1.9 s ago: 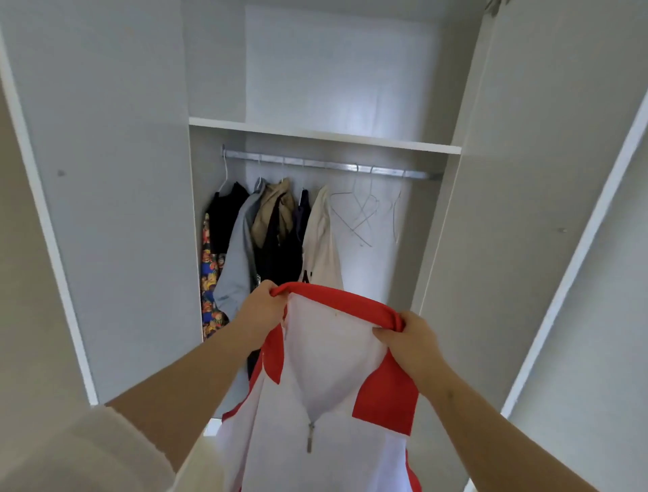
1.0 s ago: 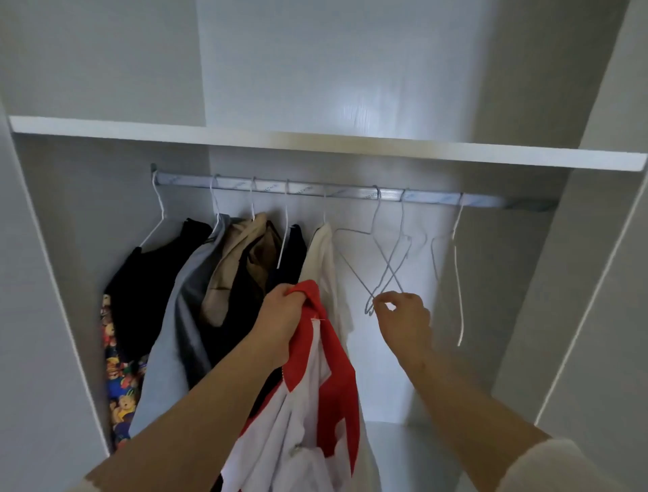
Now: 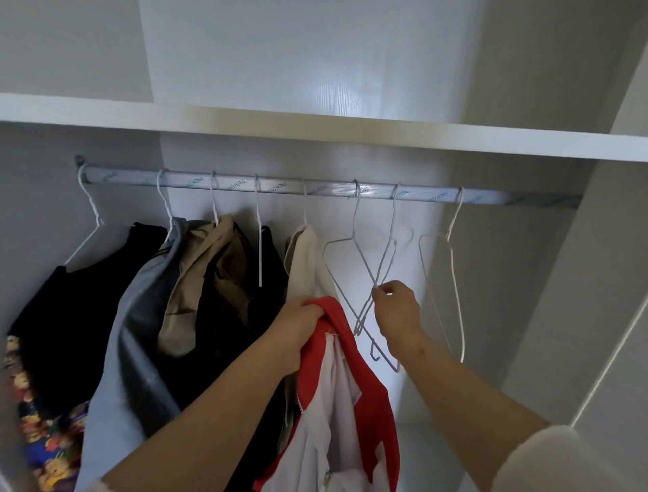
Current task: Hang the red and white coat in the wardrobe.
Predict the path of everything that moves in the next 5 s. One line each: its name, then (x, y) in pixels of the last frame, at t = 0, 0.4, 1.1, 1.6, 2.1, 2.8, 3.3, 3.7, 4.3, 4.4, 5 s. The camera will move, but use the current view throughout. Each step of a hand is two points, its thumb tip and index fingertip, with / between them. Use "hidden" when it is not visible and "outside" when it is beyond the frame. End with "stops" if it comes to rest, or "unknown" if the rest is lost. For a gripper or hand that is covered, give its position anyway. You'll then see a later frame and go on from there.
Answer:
red and white coat: (339, 411) (306, 428) (274, 462) outside outside outside outside outside outside outside outside
white wire hanger: (359, 284) (337, 284) (326, 284) (357, 366) (417, 353) (342, 412) (388, 462) (380, 469) outside outside outside
left hand: (323, 308)/(331, 304) (301, 318)/(308, 313) (271, 335)/(282, 328) (310, 419)/(314, 398) (344, 426)/(308, 331) (336, 461)/(380, 472) (200, 406)/(209, 405) (161, 356)/(178, 345) (294, 412)/(284, 440) (295, 427)/(295, 442) (291, 438)/(299, 460)
right hand: (377, 286)/(373, 289) (348, 290)/(338, 292) (327, 295)/(320, 289) (388, 426)/(392, 444) outside (390, 491)/outside (415, 448)/outside (430, 446)/outside outside outside outside

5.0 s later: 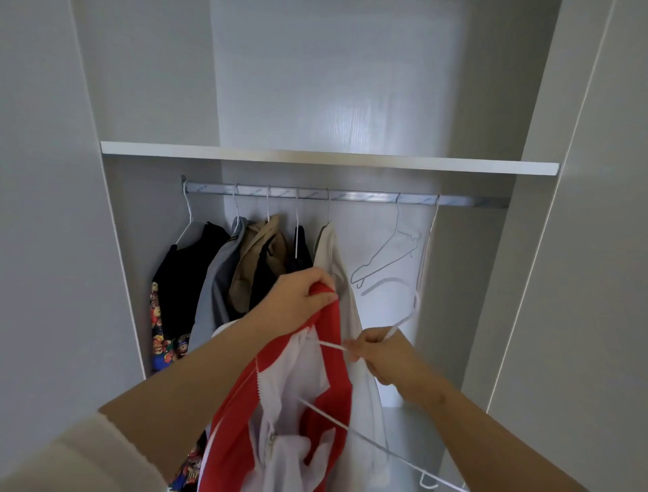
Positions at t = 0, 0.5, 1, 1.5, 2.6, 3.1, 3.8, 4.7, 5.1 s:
red and white coat: (283, 406) (270, 408) (284, 386) (290, 391) (279, 407) (291, 417) (300, 410) (327, 417) (332, 418)
white wire hanger: (344, 380) (351, 372) (368, 300) (328, 275) (263, 328) (280, 337) (295, 320) (380, 332) (385, 338)
left hand: (333, 293)/(337, 295) (333, 321)/(331, 315) (319, 261)/(312, 267) (264, 269)/(277, 267) (250, 305)/(236, 321) (281, 300)/(271, 316) (315, 301)/(315, 297) (267, 330)/(275, 332) (269, 324)/(274, 333)
right hand: (340, 341)/(352, 362) (355, 322)/(359, 335) (331, 359)/(351, 339) (354, 351)/(343, 354) (380, 320)/(389, 335) (379, 303)/(395, 311) (312, 331)/(330, 318) (374, 325)/(377, 321) (390, 321)/(382, 338)

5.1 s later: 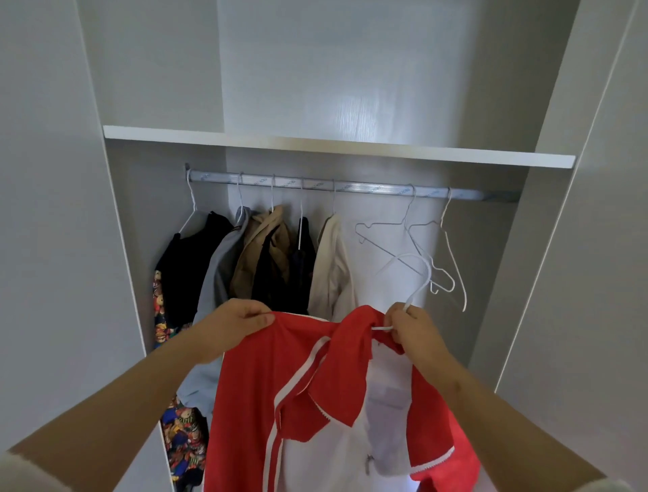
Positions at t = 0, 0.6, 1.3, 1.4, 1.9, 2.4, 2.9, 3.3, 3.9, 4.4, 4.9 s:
red and white coat: (334, 411) (339, 410) (330, 420) (328, 420) (339, 421) (357, 435) (437, 491) (489, 480) (404, 319) (374, 268) (368, 280)
white wire hanger: (390, 332) (398, 321) (379, 332) (372, 332) (361, 330) (391, 349) (452, 425) (490, 390) (406, 254) (369, 203) (360, 217)
left hand: (272, 315)/(277, 324) (243, 341)/(255, 334) (257, 296)/(263, 300) (311, 315)/(317, 313) (317, 307)/(311, 324) (349, 317)/(337, 332) (366, 347)/(374, 345) (383, 336)/(395, 336) (366, 253)/(371, 258) (352, 254)/(347, 255) (344, 256)/(346, 257)
right hand: (395, 315)/(387, 332) (405, 313)/(398, 319) (386, 320)/(383, 328) (378, 322)/(375, 330) (387, 317)/(390, 336) (386, 329)/(378, 356) (446, 415)/(448, 440) (483, 392)/(475, 406) (401, 258)/(392, 264) (371, 209)/(368, 211) (363, 230)/(364, 226)

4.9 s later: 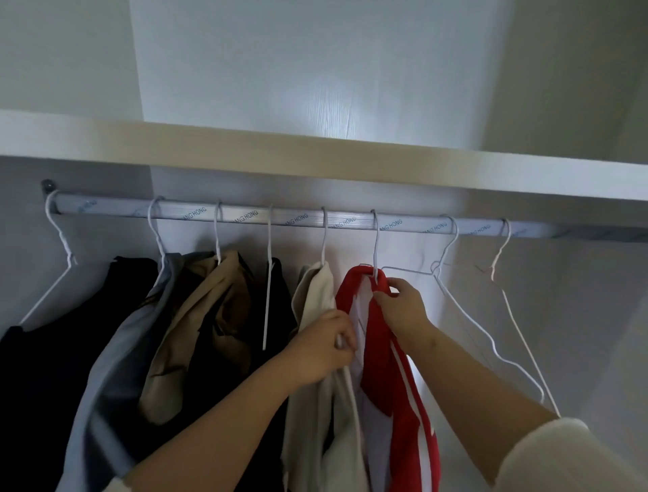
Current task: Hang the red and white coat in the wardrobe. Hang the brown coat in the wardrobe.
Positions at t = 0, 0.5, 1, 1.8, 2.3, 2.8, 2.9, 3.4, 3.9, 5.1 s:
red and white coat: (392, 385) (399, 468) (340, 422) stops
left hand: (350, 347)/(354, 347) (372, 384)/(367, 354) outside unknown
right hand: (377, 294)/(376, 283) (397, 362)/(379, 367) outside unknown

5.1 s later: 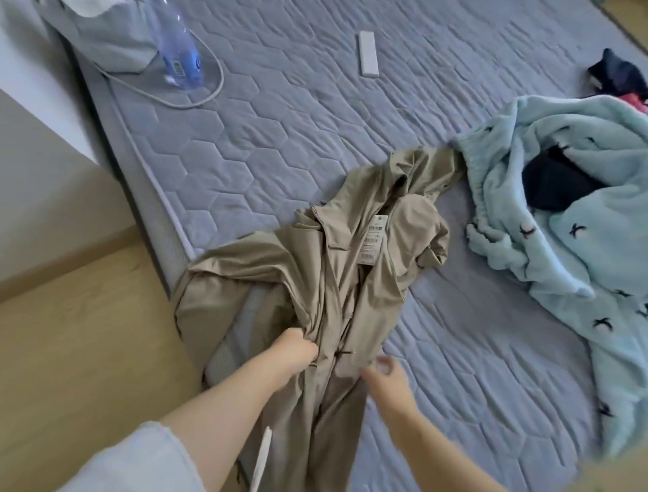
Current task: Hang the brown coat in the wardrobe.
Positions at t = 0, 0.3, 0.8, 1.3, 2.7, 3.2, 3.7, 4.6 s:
brown coat: (334, 299) (332, 314) (337, 329) (329, 352) (303, 463) hidden hidden hidden
left hand: (311, 350)/(313, 341) (311, 393)/(311, 387) (333, 338)/(351, 301) (283, 364)/(287, 347) unknown
right hand: (359, 368)/(365, 359) (347, 322)/(358, 303) (372, 366)/(381, 346) (373, 443)/(373, 443) outside unknown

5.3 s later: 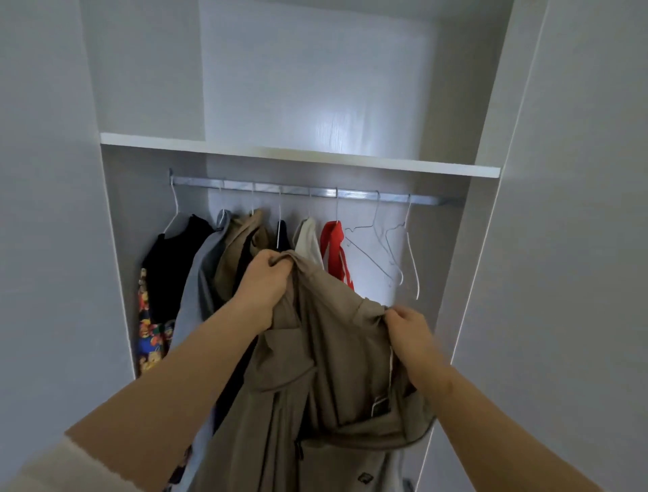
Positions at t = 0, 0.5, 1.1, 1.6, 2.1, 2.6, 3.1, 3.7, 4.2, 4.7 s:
brown coat: (314, 385) (318, 313) (332, 296) (327, 306) (305, 351) (309, 375) (298, 378) (306, 367) (318, 366) (304, 338)
white notched wire hanger: (373, 246) (373, 246) (375, 247) (381, 240) (397, 288) (419, 365) (393, 365) (353, 351) (372, 314) (366, 257)
left hand: (288, 253)/(293, 259) (320, 232)/(324, 234) (316, 229)/(320, 231) (311, 233)/(315, 234) (310, 264)/(309, 271) (324, 280)/(323, 290) (319, 279)/(320, 285) (349, 273)/(358, 274) (345, 287)/(332, 289) (334, 233)/(336, 224)
right hand: (388, 309)/(373, 318) (379, 271)/(372, 273) (385, 258)/(385, 246) (384, 244)/(381, 247) (386, 319)/(396, 328) (429, 332)/(422, 333) (389, 337)/(392, 348) (342, 312)/(337, 313) (371, 280)/(377, 264) (392, 327)/(393, 319)

